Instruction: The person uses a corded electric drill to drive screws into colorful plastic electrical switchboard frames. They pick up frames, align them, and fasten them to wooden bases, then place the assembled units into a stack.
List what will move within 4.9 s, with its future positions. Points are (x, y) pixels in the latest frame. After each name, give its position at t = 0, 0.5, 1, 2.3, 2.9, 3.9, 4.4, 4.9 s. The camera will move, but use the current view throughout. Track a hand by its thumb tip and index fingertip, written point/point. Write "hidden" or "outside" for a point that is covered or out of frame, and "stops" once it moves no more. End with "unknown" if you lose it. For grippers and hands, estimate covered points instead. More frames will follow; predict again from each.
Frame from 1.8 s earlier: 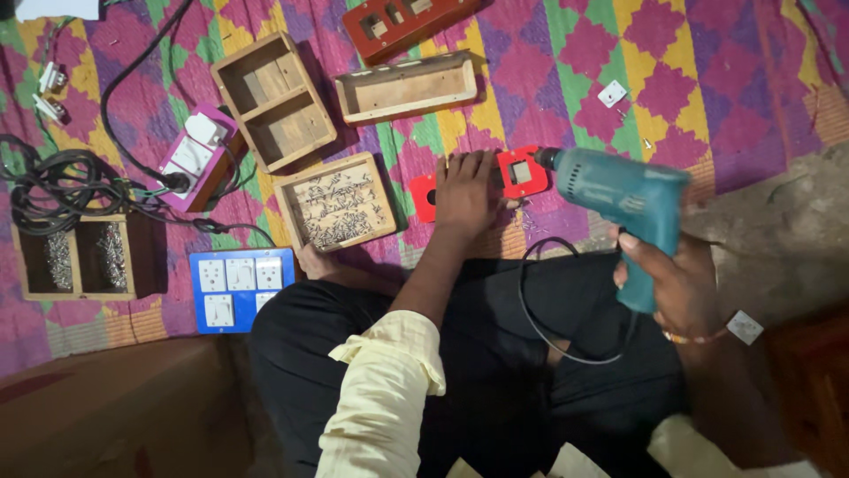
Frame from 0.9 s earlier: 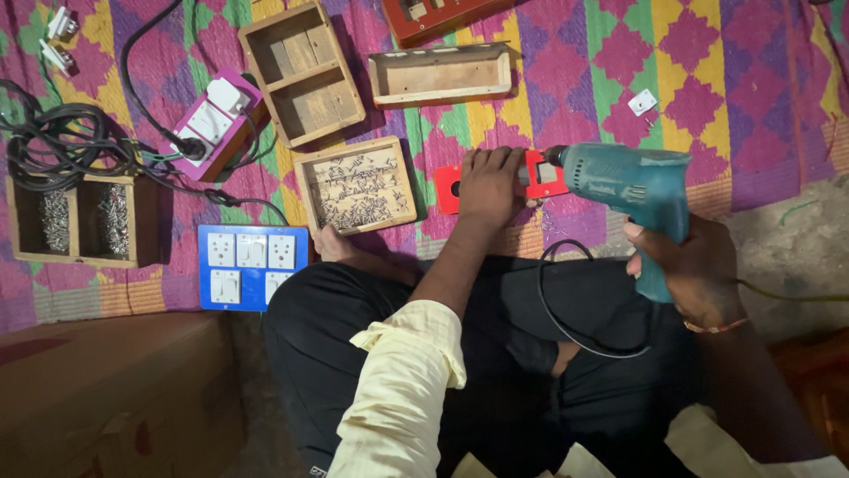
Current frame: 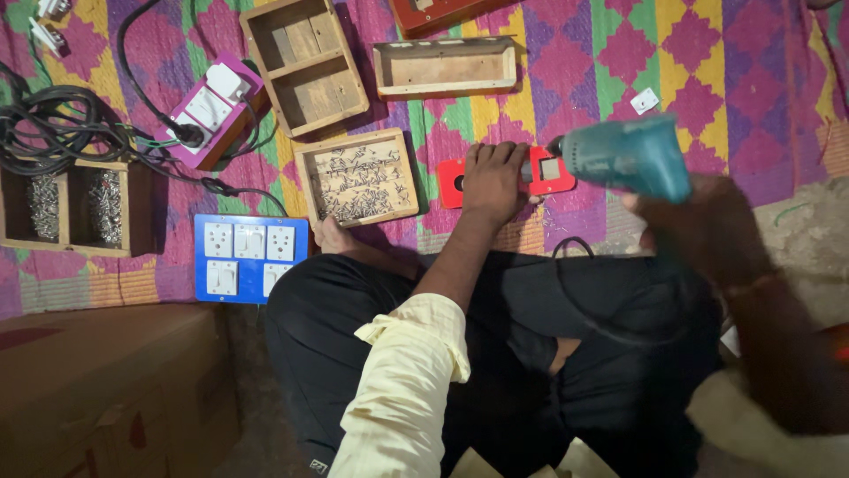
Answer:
teal corded drill: (631, 157) (619, 139) (654, 205) (554, 229) (548, 222) (551, 221) (546, 221) (530, 210)
left hand: (529, 192)/(525, 144) (526, 184)/(527, 141) (527, 184)/(528, 142) (447, 197)/(454, 153) (453, 197)/(456, 155) (453, 184)/(459, 150) (454, 194)/(457, 154) (456, 171)/(458, 157)
right hand: (635, 199)/(639, 206) (621, 182)/(630, 192) (653, 248)/(647, 245) (563, 279)/(562, 274) (559, 273)/(560, 275) (563, 272)/(563, 272) (552, 269)/(561, 275) (545, 266)/(560, 269)

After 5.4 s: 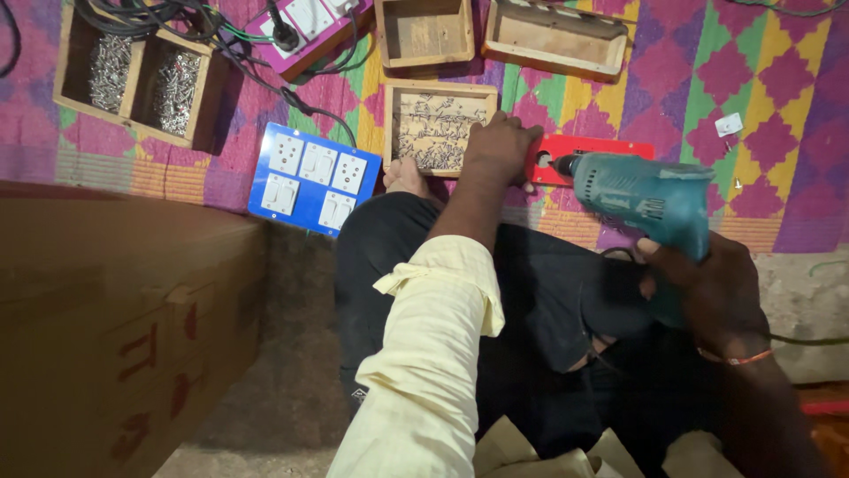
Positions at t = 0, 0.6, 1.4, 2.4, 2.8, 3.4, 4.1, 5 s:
teal corded drill: (647, 195) (734, 256) (735, 289) (643, 165) (647, 164) (647, 166) (624, 132) (678, 217)
left hand: (527, 182)/(534, 136) (542, 172)/(539, 168) (533, 154)/(529, 141) (522, 183)/(530, 136) (523, 190)/(530, 137) (522, 192)/(530, 135) (524, 188)/(531, 132) (527, 163)/(534, 147)
right hand: (644, 245)/(645, 261) (724, 306)/(715, 298) (734, 333)/(709, 320) (643, 216)/(638, 221) (647, 213)/(643, 223) (646, 215)/(641, 223) (618, 178)/(641, 202) (675, 265)/(665, 263)

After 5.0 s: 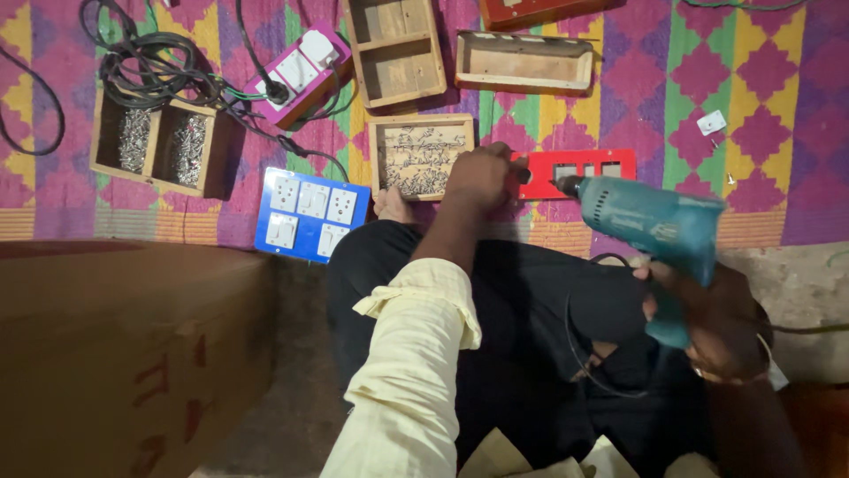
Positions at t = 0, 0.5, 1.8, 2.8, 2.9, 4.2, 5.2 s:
teal corded drill: (655, 222) (686, 257) (691, 271) (694, 270) (697, 271) (714, 267) (768, 271)
bright red faceplate: (572, 171) (575, 175) (518, 103) stops
wooden base with orange sides: hidden (576, 200) (564, 181) (564, 181) (564, 181) (576, 168) (583, 209)
left hand: (514, 180)/(520, 165) (519, 200)/(527, 152) (511, 137)/(508, 100) (550, 140)/(552, 132) (555, 148)/(562, 140) (546, 165)/(554, 118) (562, 227)/(598, 203)
right hand: (657, 268)/(650, 267) (691, 307)/(674, 303) (708, 323)/(683, 306) (706, 323)/(683, 305) (708, 323)/(685, 304) (724, 323)/(697, 302) (809, 349)/(733, 308)

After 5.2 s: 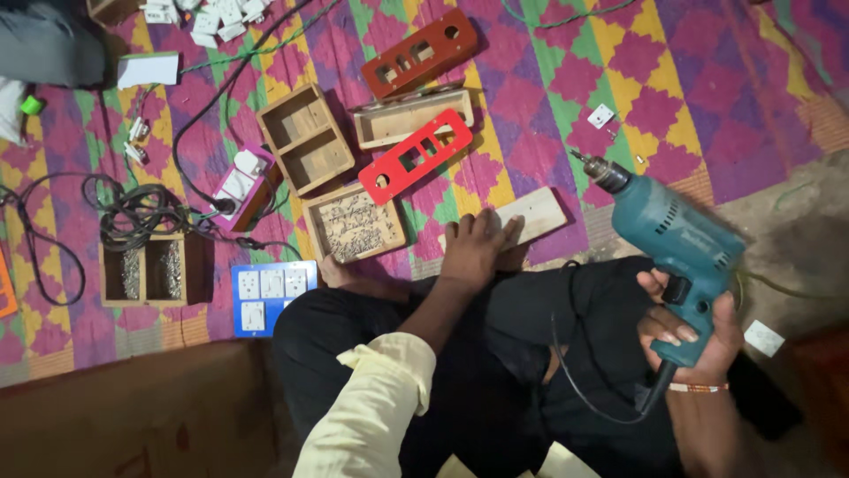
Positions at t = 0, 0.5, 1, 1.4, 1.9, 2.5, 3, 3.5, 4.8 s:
teal corded drill: (677, 236) (674, 236) (665, 233) (662, 234) (658, 233) (658, 242) (661, 238) (657, 231) (647, 237)
bright red faceplate: (415, 155) (415, 155) (409, 149) (467, 149) (480, 179) (507, 128) (528, 26) stops
wooden base with orange sides: (507, 226) (486, 182) (482, 181) (482, 181) (486, 191) (517, 135) (551, 18) (551, 28) (551, 28)
left hand: (498, 246)/(519, 216) (475, 185)/(475, 170) (420, 175)/(400, 122) (479, 179)/(451, 144) (493, 214)/(471, 169) (520, 164)/(497, 120) (528, 86)/(517, 21) (408, 117)/(411, 104) (417, 110)/(410, 63)
right hand: (736, 301)/(661, 279) (726, 299)/(660, 278) (716, 295)/(651, 275) (710, 295)/(647, 275) (704, 294)/(645, 274) (702, 301)/(642, 275) (695, 276)/(634, 251) (696, 283)/(633, 252) (677, 289)/(628, 260)

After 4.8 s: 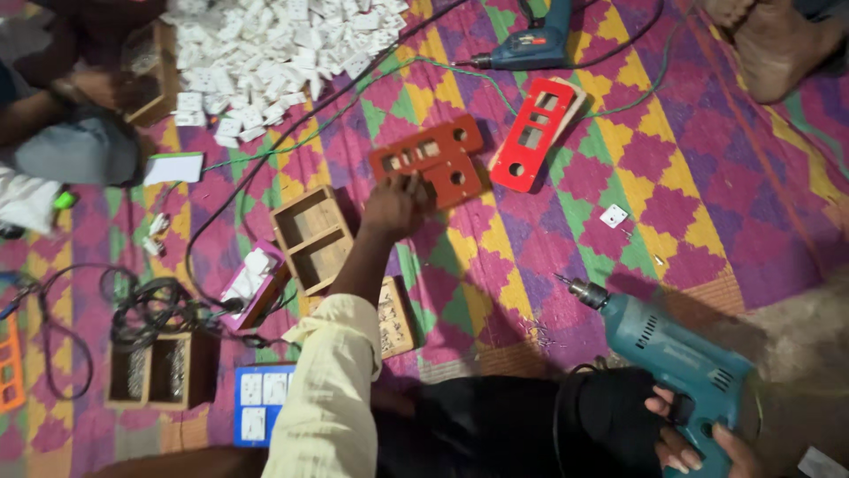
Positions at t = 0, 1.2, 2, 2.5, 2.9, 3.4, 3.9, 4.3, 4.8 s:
teal corded drill: (675, 355) (642, 347) (656, 442) (665, 338) (605, 319) (602, 324) (598, 327) (568, 324) (618, 353)
dark red faceplate: (428, 189) (427, 144) stops
wooden base with reddish-brown sides: (432, 203) hidden (426, 165) stops
lime green switchboard frame: hidden outside outside (482, 273) (489, 299) stops
left hand: (427, 209)/(420, 165) outside (759, 465)/(773, 376) (462, 314)/(445, 257) (475, 338)/(459, 277) (481, 327)/(468, 279) stops
right hand: (715, 422)/(655, 377) (658, 413)/(634, 386) (705, 414)/(658, 376) (688, 408)/(663, 373) (620, 364)/(625, 340) (621, 366)/(644, 385) (617, 370)/(646, 394) (583, 369)/(629, 382) (628, 401)/(637, 408)

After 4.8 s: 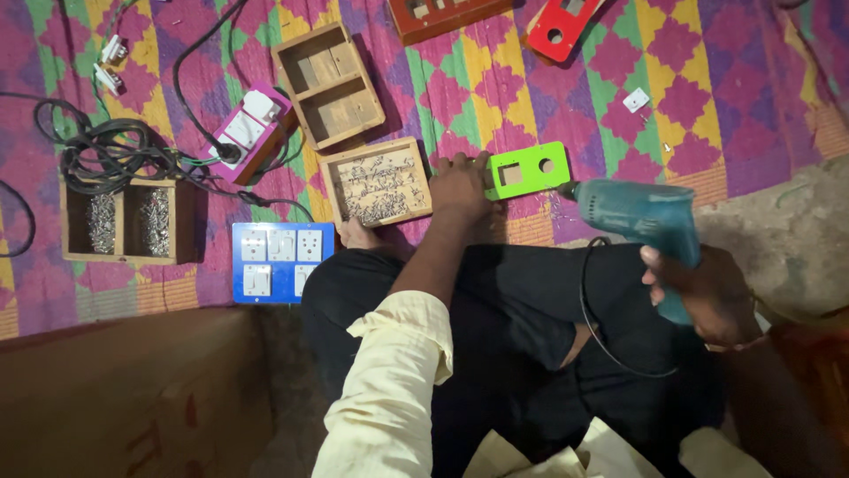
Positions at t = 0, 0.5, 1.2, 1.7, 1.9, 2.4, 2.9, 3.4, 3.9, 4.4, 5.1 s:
teal corded drill: (642, 214) (672, 206) (676, 199) (642, 168) (632, 163) (631, 162) (631, 159) (631, 159) (618, 136) (614, 132) (699, 218)
left hand: (495, 205)/(485, 154) (529, 201)/(534, 160) (540, 204)/(546, 196) (532, 191)/(532, 153) (534, 203)/(532, 151) (530, 203)/(529, 147) (532, 202)/(530, 147) (533, 202)/(530, 148) (533, 200)/(530, 148) (536, 197)/(531, 144) (548, 191)/(547, 138)
right hand: (648, 253)/(648, 264) (689, 244)/(673, 245) (684, 238)/(673, 243) (646, 205)/(645, 210) (636, 200)/(637, 206) (634, 198)/(636, 207) (635, 196)/(638, 203) (632, 196)/(637, 207) (620, 170)/(630, 169) (613, 169)/(629, 186) (720, 256)/(688, 256)

